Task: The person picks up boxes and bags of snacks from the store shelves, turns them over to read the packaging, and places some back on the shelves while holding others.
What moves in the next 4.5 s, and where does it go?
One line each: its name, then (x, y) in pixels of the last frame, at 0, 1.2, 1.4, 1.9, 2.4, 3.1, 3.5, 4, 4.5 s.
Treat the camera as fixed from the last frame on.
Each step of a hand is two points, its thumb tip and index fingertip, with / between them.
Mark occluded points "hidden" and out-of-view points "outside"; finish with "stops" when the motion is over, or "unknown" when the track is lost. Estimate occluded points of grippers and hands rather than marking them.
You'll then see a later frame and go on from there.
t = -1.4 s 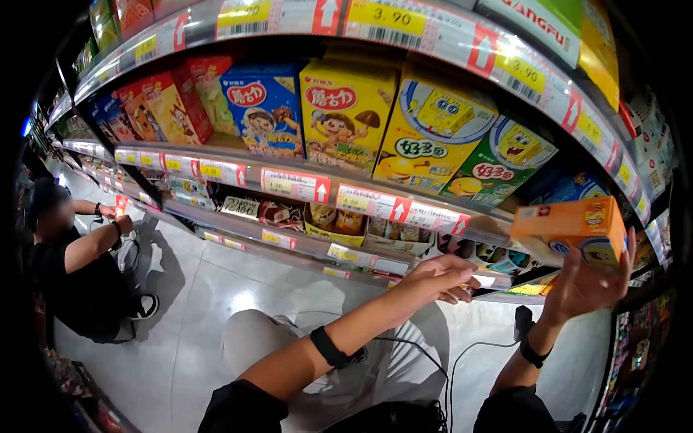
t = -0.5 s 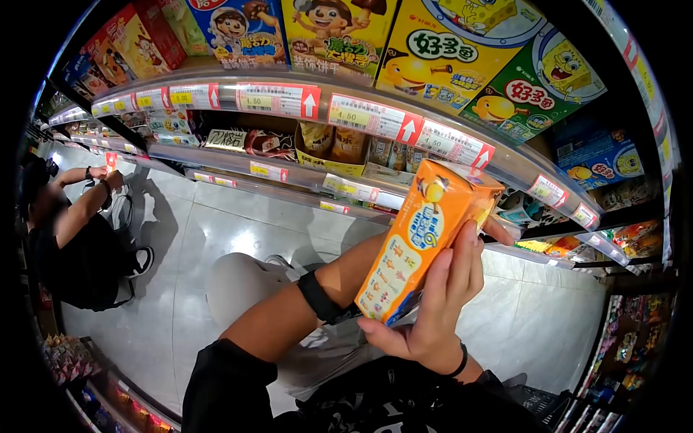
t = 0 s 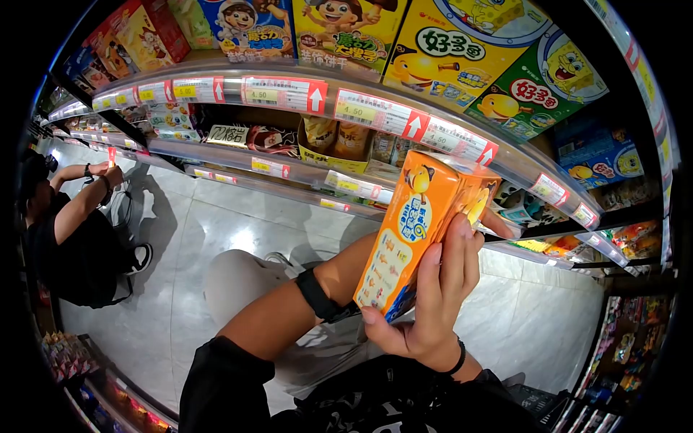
orange SpongeBob snack box: (424, 233) (478, 212) (478, 211) (482, 208) (485, 205) (580, 206) (606, 177) (601, 149) (590, 132)
left hand: (447, 216)/(484, 214) (449, 128)/(487, 154) (450, 127)/(487, 150) (455, 132)/(488, 161) (467, 147)/(488, 165) (510, 219)/(493, 139) (495, 190)/(490, 134) (491, 184)/(489, 135) (495, 191)/(497, 143)
right hand: (362, 308)/(429, 237) (488, 257)/(513, 220) (474, 256)/(511, 223) (487, 254)/(517, 223) (497, 249)/(523, 215) (592, 231)/(639, 215) (622, 207)/(656, 201) (611, 171)/(643, 154) (618, 145)/(628, 117)

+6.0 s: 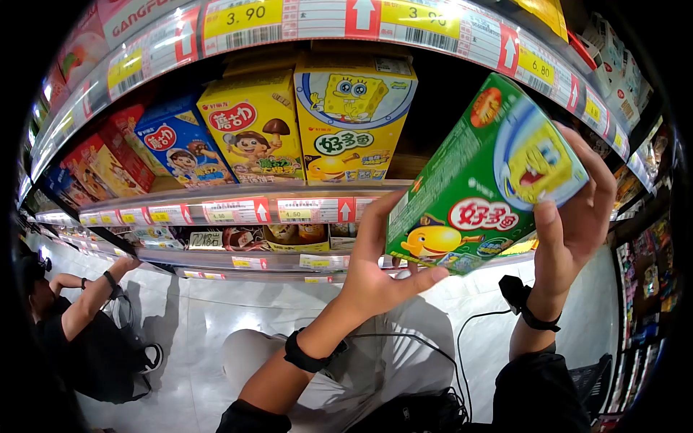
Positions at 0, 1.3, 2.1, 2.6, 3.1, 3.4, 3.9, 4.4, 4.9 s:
green SpongeBob snack box: (487, 184) (452, 135) (441, 127) stops
blue SpongeBob snack box: (566, 144) (566, 144) (566, 144) (566, 144) (566, 144) (566, 144) (566, 144) (543, 153) (540, 152)
left hand: (443, 266)/(401, 192) (400, 208)/(375, 183) (391, 201)/(373, 186) stops
right hand: (537, 199)/(577, 139) (466, 161)/(505, 110) (472, 129)/(500, 76) (461, 130)/(501, 84) (465, 129)/(507, 93) (466, 129)/(510, 90) (498, 147)/(545, 104) (542, 160)/(572, 141) (536, 155)/(558, 138)

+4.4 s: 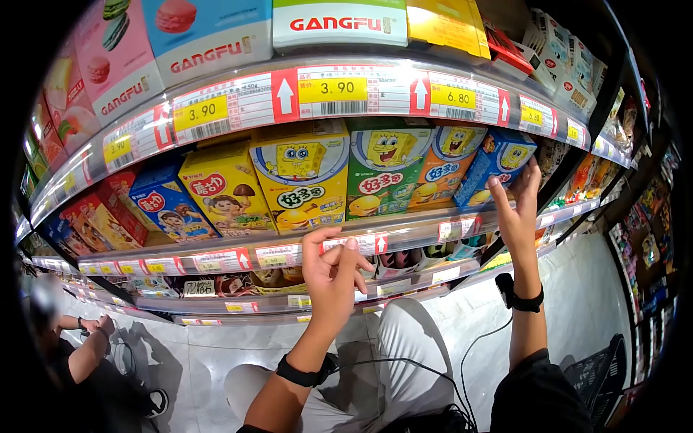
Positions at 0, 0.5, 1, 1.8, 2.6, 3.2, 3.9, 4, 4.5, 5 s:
right hand: (494, 175)/(524, 148) (488, 171)/(511, 149) (484, 171)/(500, 145) (505, 170)/(541, 144) (452, 130)/(456, 118) (454, 128)/(460, 117) (424, 147)/(414, 113) (427, 143)/(411, 117) (423, 135)/(406, 113) (467, 163)/(451, 138)

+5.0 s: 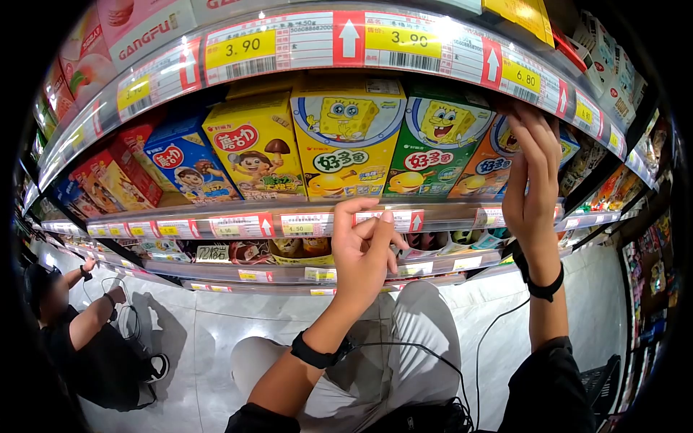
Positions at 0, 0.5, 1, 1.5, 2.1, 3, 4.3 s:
yellow SpongeBob snack box: (344, 141) (344, 141) (344, 141) (344, 141) (344, 141) (343, 146) (378, 261)
left hand: (388, 211)/(373, 199) (384, 210)/(382, 209) (387, 210)/(381, 212) (398, 217)/(382, 212) (407, 215)/(387, 201) (386, 168)/(349, 115) (293, 201)/(442, 174)
right hand: (518, 149)/(507, 119) (460, 219)/(482, 202) (456, 217)/(484, 202) (455, 219)/(482, 201) (455, 217)/(481, 203) (454, 223)/(483, 202) (427, 316)/(460, 268)

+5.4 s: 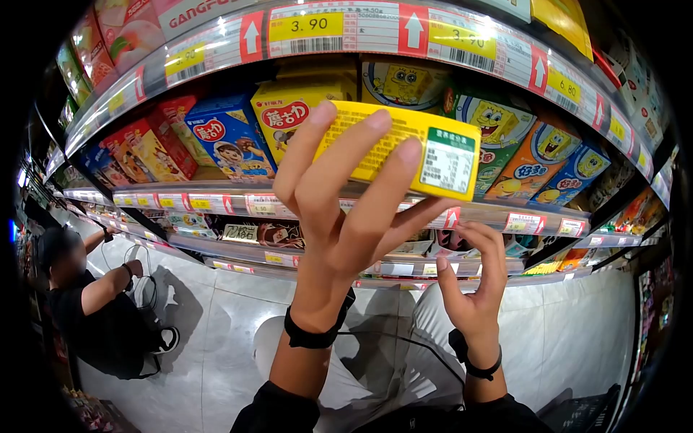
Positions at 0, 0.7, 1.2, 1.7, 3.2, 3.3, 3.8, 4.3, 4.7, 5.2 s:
yellow SpongeBob snack box: (395, 152) (401, 123) (410, 129) (409, 136) hidden hidden hidden hidden hidden hidden
left hand: (446, 198)/(413, 147) (443, 153)/(412, 75) (441, 158)/(386, 84) (439, 168)/(391, 107) (601, 250)/(591, 205) (496, 282)/(514, 242) unknown
right hand: (443, 258)/(463, 224) (456, 265)/(465, 249) (465, 228)/(499, 198) (453, 216)/(483, 205) (457, 242)/(469, 221) (460, 265)/(478, 224) unknown

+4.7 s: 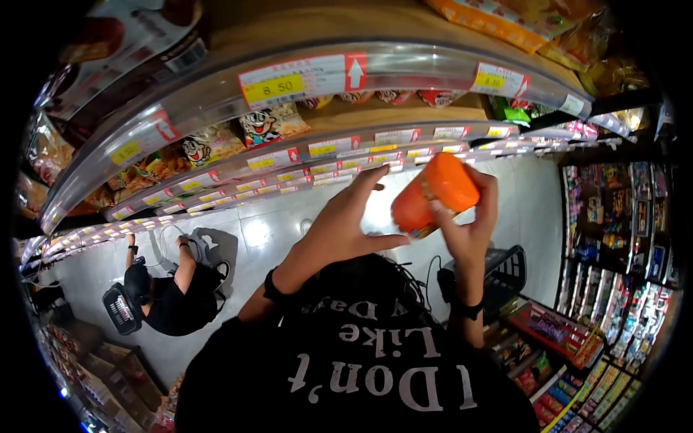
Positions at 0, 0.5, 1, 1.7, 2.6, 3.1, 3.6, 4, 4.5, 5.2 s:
orange-lidded snack jar: (435, 195) (454, 208) (516, 144) (478, 97) (483, 96) stops
red-lidded snack jar: (440, 99) (440, 99) (440, 99) (440, 99) (464, 109) (449, 198) (447, 192) (476, 127) (454, 96) (436, 94)
left hand: (405, 241)/(388, 166) (454, 220)/(453, 189) (485, 188)/(468, 144) (408, 210)/(392, 181) (397, 213)/(385, 180) (459, 245)/(435, 185) (459, 244)/(441, 172) (431, 211)/(401, 143) (376, 222)/(335, 173) (323, 230)/(287, 189)
right hand: (429, 200)/(464, 168) (488, 191)/(484, 173) (513, 163)/(535, 124) (479, 90)/(488, 76) (454, 129)/(483, 111) (459, 199)/(474, 153) (460, 211)/(474, 142) (466, 149)/(514, 107) (443, 102)/(484, 77) (434, 100)/(459, 84)

